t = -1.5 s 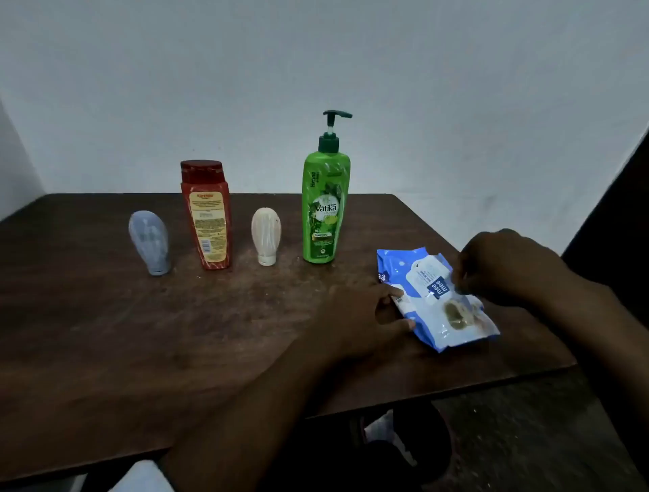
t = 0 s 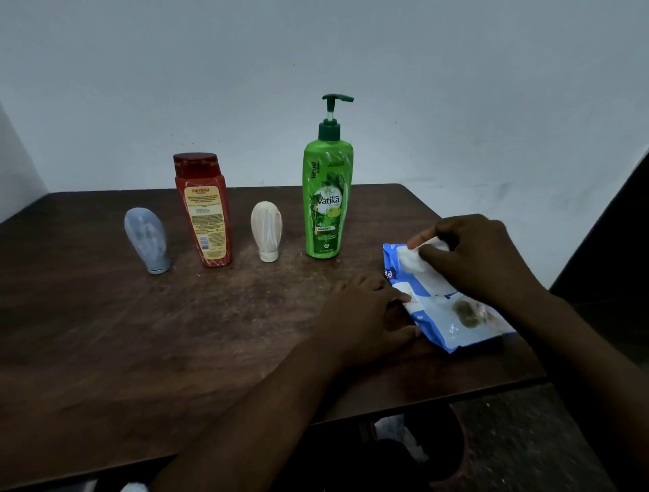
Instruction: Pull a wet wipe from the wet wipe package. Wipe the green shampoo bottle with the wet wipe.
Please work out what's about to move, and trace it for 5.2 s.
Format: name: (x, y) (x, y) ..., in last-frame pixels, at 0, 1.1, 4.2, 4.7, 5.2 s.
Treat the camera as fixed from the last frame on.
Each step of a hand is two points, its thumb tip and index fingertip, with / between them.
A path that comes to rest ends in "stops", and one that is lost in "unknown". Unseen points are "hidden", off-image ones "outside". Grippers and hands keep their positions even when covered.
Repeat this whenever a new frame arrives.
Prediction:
white wet wipe: (424, 255) (336, 281) hidden (300, 304) (288, 197)
green shampoo pump bottle: (328, 195) (328, 195) hidden (289, 270) (288, 268)
left hand: (418, 328)/(409, 295) (317, 248)/(317, 240) unknown
right hand: (422, 248)/(409, 249) (337, 262)/(340, 247) unknown

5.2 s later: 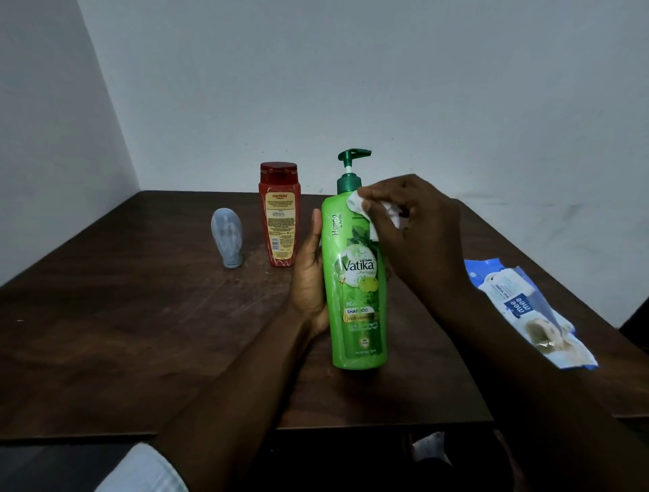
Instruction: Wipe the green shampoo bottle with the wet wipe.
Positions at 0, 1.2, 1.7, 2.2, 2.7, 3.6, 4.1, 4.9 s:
white wet wipe: (367, 207) (330, 322) (331, 362) (338, 269) (353, 240) (353, 360) (353, 360) (325, 225)
left hand: (327, 218)/(377, 219) (319, 217)/(378, 225) (319, 219)/(381, 224) (328, 220)/(385, 231) (324, 222)/(377, 227) (318, 219)/(382, 222) (318, 221)/(381, 223) (342, 225)/(377, 226)
right hand: (372, 199)/(367, 190) (338, 325)/(327, 318) (335, 370)/(324, 360) (351, 264)/(339, 257) (360, 238)/(349, 229) (367, 371)/(353, 358) (370, 369)/(358, 347) (338, 223)/(331, 213)

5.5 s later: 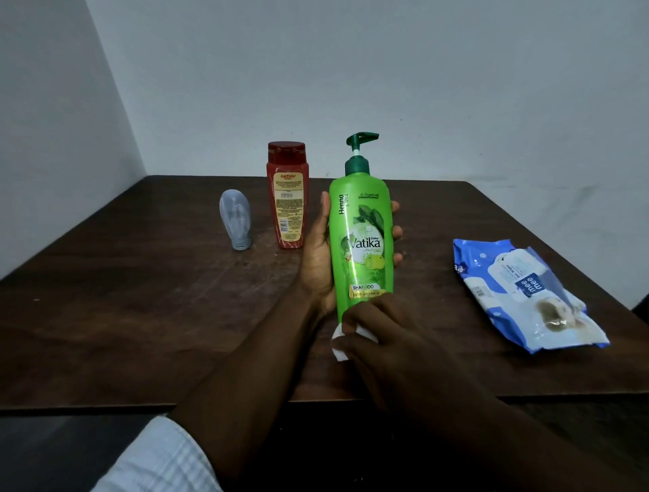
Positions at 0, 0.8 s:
white wet wipe: (341, 342) (398, 332)
right hand: (345, 352)/(343, 343) (411, 332)/(403, 329)

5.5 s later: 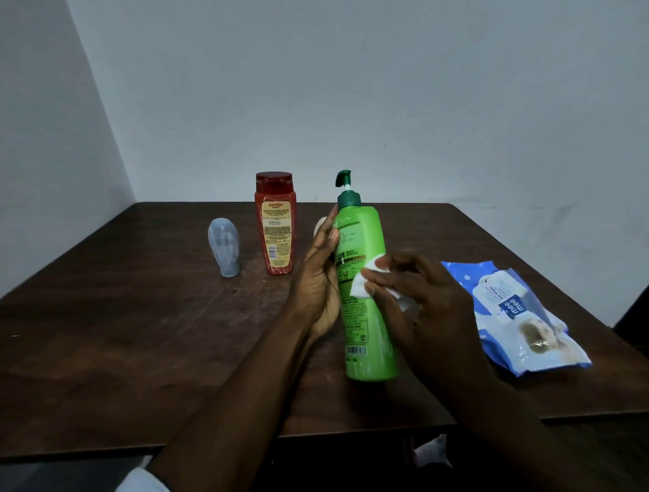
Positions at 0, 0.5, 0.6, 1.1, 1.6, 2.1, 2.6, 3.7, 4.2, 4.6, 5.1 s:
white wet wipe: (367, 281) (372, 346) (373, 357) (383, 356) (390, 360) (373, 246) (350, 212) (338, 374) (330, 372) (373, 355) (383, 356)
green shampoo pump bottle: (364, 286) (359, 284) (359, 285) (358, 281) (361, 283) (362, 283) (360, 282) (355, 284) (354, 285) (353, 282) (351, 281)
left hand: (339, 229)/(343, 208) (337, 235)/(340, 214) (337, 234)/(339, 213) (338, 234)/(369, 240) (337, 235)/(379, 238) (335, 235)/(375, 240) (336, 235)/(377, 234) (335, 232)/(377, 241) (334, 233)/(378, 246) (330, 234)/(380, 244) (327, 234)/(373, 244)
right hand: (377, 284)/(371, 271) (384, 357)/(375, 338) (388, 364)/(375, 347) (396, 362)/(388, 345) (397, 361)/(390, 348) (377, 241)/(372, 233) (357, 208)/(350, 202) (344, 367)/(331, 360) (329, 366)/(323, 367) (372, 355)/(367, 345) (383, 358)/(379, 345)

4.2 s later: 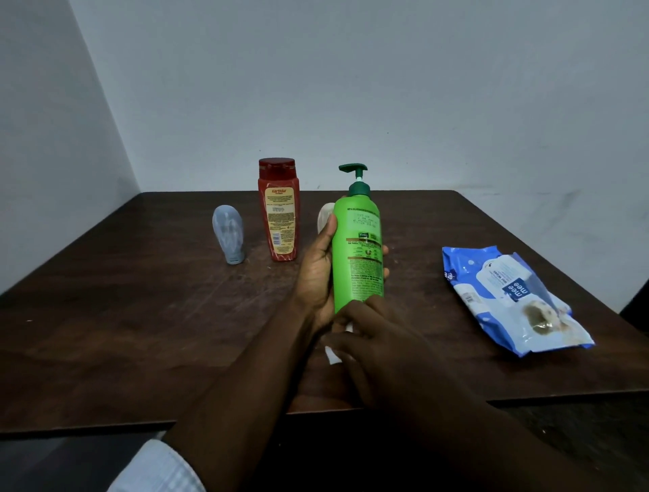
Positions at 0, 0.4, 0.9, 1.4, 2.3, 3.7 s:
white wet wipe: (335, 352) (377, 336) (387, 337) (351, 299) (352, 177) (356, 225)
left hand: (338, 218)/(381, 231) (334, 219)/(383, 228) (330, 219)/(376, 228) (326, 213)/(380, 223) (341, 218)/(387, 219) (345, 214)/(385, 215)
right hand: (334, 346)/(328, 348) (375, 336)/(371, 327) (387, 339)/(383, 327) (354, 313)/(344, 302) (344, 207)/(334, 192) (368, 228)/(364, 209)

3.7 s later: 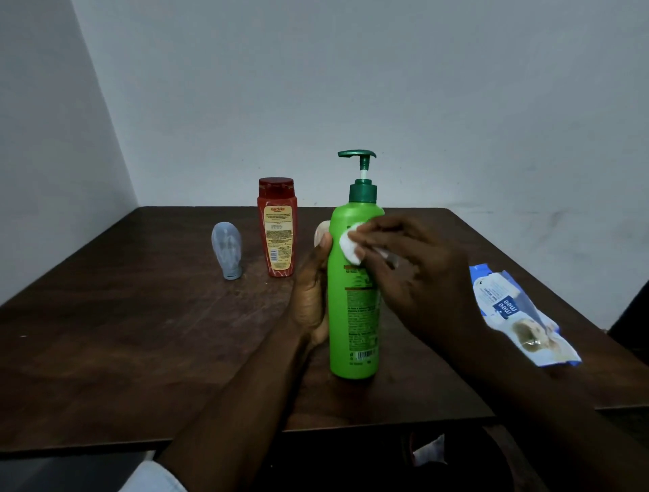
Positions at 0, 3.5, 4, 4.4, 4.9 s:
white wet wipe: (352, 244) (368, 179) (352, 200) (358, 198) (384, 189)
right hand: (363, 248)/(360, 230) (379, 178)/(364, 159) (360, 210)/(367, 201) (371, 204)/(378, 194) (388, 187)/(374, 190)

